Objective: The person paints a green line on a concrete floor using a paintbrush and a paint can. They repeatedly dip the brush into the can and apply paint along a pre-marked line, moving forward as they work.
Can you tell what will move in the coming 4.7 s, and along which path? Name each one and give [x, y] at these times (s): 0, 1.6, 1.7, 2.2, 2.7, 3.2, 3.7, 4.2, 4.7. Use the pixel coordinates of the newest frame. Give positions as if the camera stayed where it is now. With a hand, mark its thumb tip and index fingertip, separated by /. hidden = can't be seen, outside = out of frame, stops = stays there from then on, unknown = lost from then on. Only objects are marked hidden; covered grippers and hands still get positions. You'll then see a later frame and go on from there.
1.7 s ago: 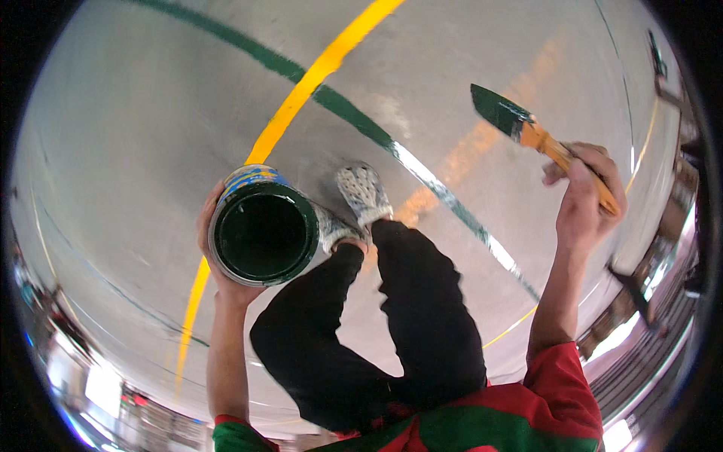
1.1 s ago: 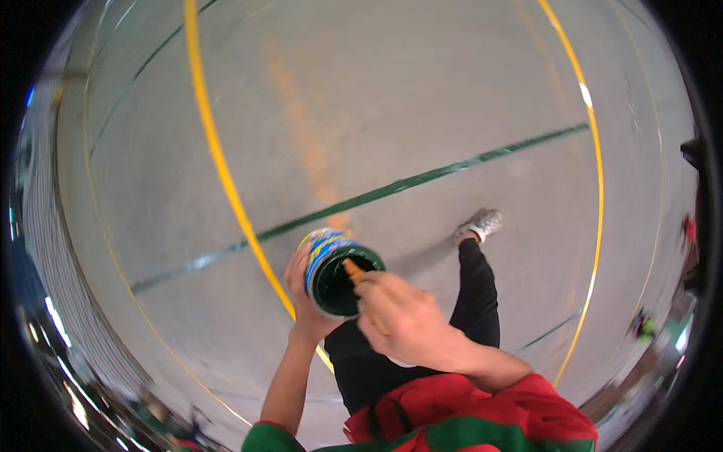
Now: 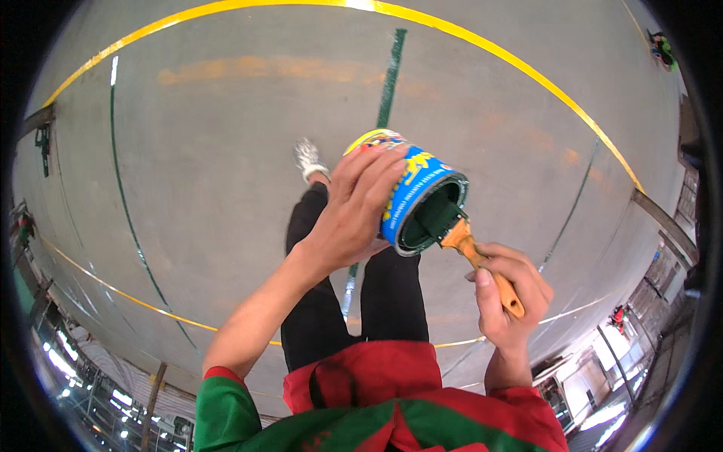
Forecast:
open blue-labelled can of green paint: [411, 194] [347, 10] [342, 9] [309, 18] stops
paintbrush with orange wooden handle: [463, 243] [415, 33] [412, 34] [397, 30] [397, 28] [396, 28] [397, 26] stops
left hand: [403, 224]/[403, 165] [350, 30]/outside [345, 29]/outside [312, 39]/[300, 14] [309, 37]/[301, 12] [310, 39]/[301, 13] [309, 39]/[298, 12] stops
right hand: [478, 274]/[483, 265] [414, 43]/[420, 38] [410, 44]/[414, 37] [393, 41]/[394, 31] [394, 38]/[395, 30] [391, 38]/[393, 29] [393, 37]/[395, 29] stops

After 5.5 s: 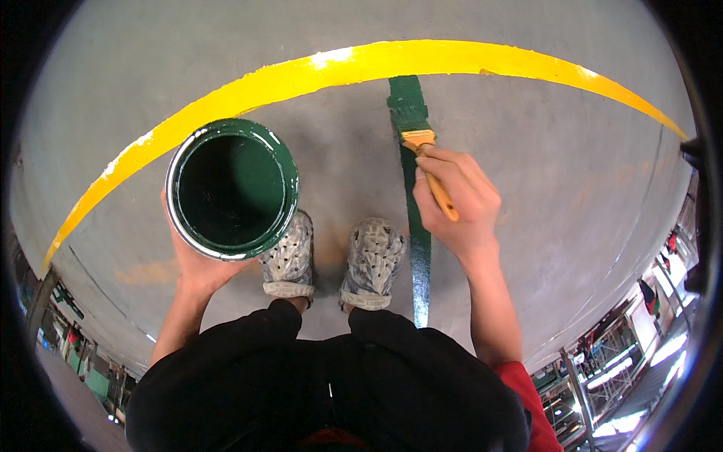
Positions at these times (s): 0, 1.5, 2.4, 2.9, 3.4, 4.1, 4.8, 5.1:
open blue-labelled can of green paint: [233, 189] hidden [240, 192] [239, 193] [239, 193] [239, 193] [245, 190] [249, 189]
paintbrush with orange wooden handle: [421, 148] [418, 135] [419, 129] [426, 129] [423, 124] [426, 178] [430, 182] [423, 133]
right hand: [425, 167]/[426, 156] [424, 178]/[414, 164] [423, 160]/[422, 145] [425, 158]/[425, 144] [423, 155]/[424, 139] [429, 203]/[426, 194] [433, 202]/[429, 191] [427, 165]/[425, 153]

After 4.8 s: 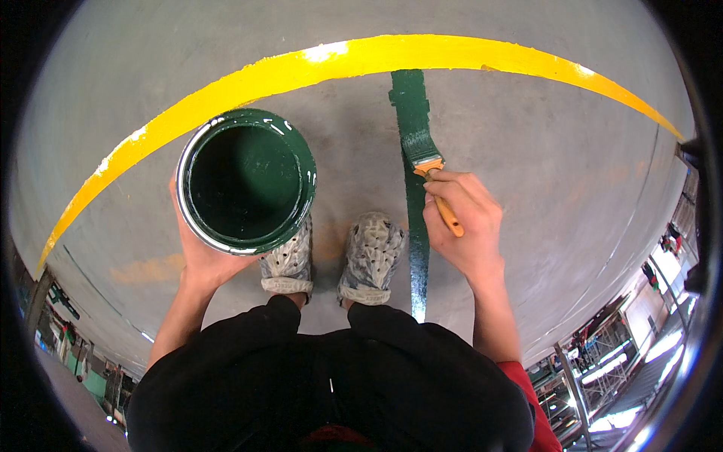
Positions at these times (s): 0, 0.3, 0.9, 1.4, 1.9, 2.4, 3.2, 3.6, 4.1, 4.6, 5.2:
open blue-labelled can of green paint: [246, 182] [250, 181] [254, 179] [256, 174] [258, 173] [261, 173] [268, 167] [275, 172] hidden hidden hidden
paintbrush with orange wooden handle: [430, 175] [425, 126] [429, 124] [439, 140] [451, 141] [432, 105] [448, 155] [445, 174] hidden hidden hidden
left hand: [272, 244]/[198, 161] [276, 244]/[201, 157] [280, 241]/[202, 153] [282, 238]/[206, 149] [286, 237]/[210, 147] [287, 241]/[209, 145] [294, 234]/[214, 135] [303, 233]/[210, 124] unknown
right hand: [433, 194]/[430, 183] [428, 158]/[427, 146] [436, 156]/[435, 145] [446, 172]/[446, 162] [454, 170]/[455, 159] [435, 131]/[433, 120] [454, 170]/[453, 159] [453, 195]/[450, 185] unknown

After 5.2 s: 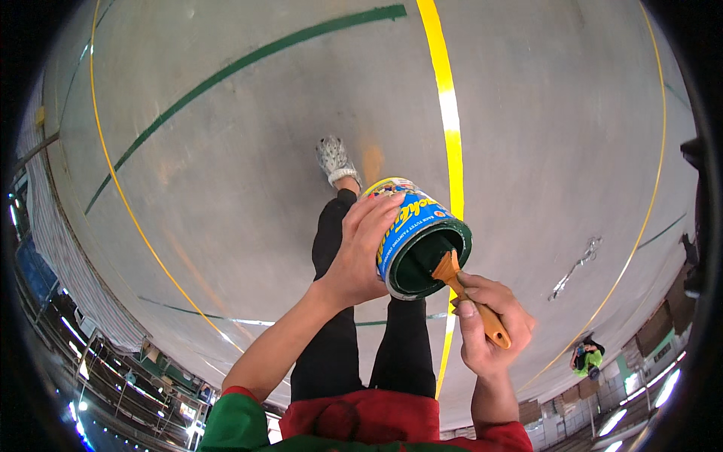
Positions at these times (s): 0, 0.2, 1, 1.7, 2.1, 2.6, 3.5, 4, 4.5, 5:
open blue-labelled can of green paint: [417, 238] [407, 168] outside outside outside outside outside stops
paintbrush with orange wooden handle: [454, 280] [460, 199] outside [370, 15] [374, 26] [399, 32] [411, 28] [413, 30] stops
left hand: [417, 273]/[398, 209] [400, 217]/[388, 133] outside outside [354, 1]/outside outside outside stops
right hand: [461, 304]/[470, 296] [461, 238]/[475, 225] outside [386, 24]/[377, 29] [389, 39]/[381, 40] [388, 35]/[397, 36] [400, 28]/[408, 29] [406, 31]/[410, 32] stops

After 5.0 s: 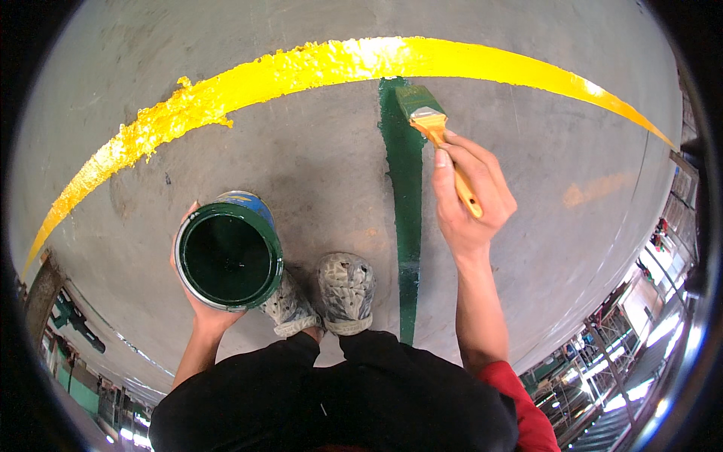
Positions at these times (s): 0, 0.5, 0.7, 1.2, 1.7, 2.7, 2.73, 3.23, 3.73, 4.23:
open blue-labelled can of green paint: [229, 252] [228, 252] [228, 252] [226, 251] [225, 249] [223, 249] [223, 249] [221, 248] [220, 248] [127, 355]
paintbrush with orange wooden handle: [434, 133] [422, 125] [419, 125] [419, 120] [417, 126] [415, 113] [414, 112] [418, 123] [419, 120] [597, 362]
right hand: [438, 156]/[446, 146] [423, 146]/[433, 136] [426, 146]/[433, 135] [424, 140]/[432, 130] [423, 145]/[431, 138] [420, 133]/[427, 124] [420, 133]/[427, 124] [427, 136]/[432, 126] [427, 141]/[434, 132] [584, 389]/[599, 374]

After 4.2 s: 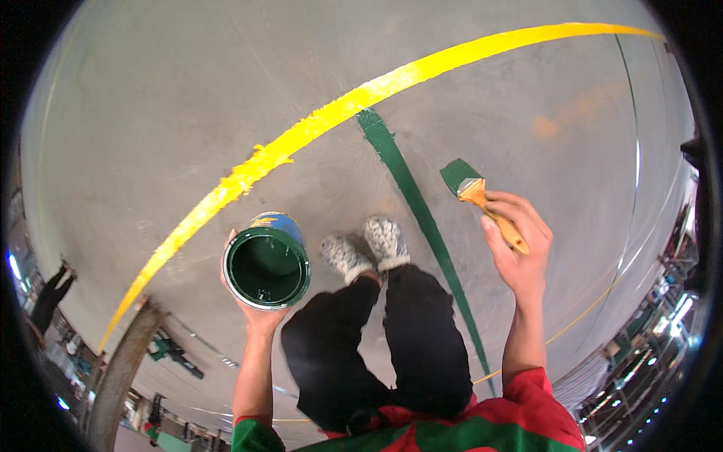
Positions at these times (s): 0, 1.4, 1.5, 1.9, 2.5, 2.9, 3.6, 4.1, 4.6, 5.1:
open blue-labelled can of green paint: [267, 263] [577, 434] [585, 431] [576, 430] [558, 436] [540, 420] [513, 385] [526, 360] [522, 375] [491, 429]
paintbrush with orange wooden handle: [478, 198] outside outside outside [553, 450] [531, 435] [502, 400] [492, 380] [492, 393] [488, 441]
left hand: [303, 284]/[234, 248] [567, 440]/[595, 425] [575, 435]/[599, 423] [574, 429]/[583, 427] [558, 435]/[563, 436] [542, 417]/[542, 421] [514, 383]/[515, 387] [526, 363]/[530, 360] [521, 373]/[522, 377] [499, 424]/[485, 434]
right hand: [484, 217]/[491, 207] outside outside outside [550, 451]/outside [526, 440]/[524, 443] [501, 409]/[497, 406] [493, 379]/[493, 382] [491, 396]/[489, 397] [492, 441]/[488, 443]

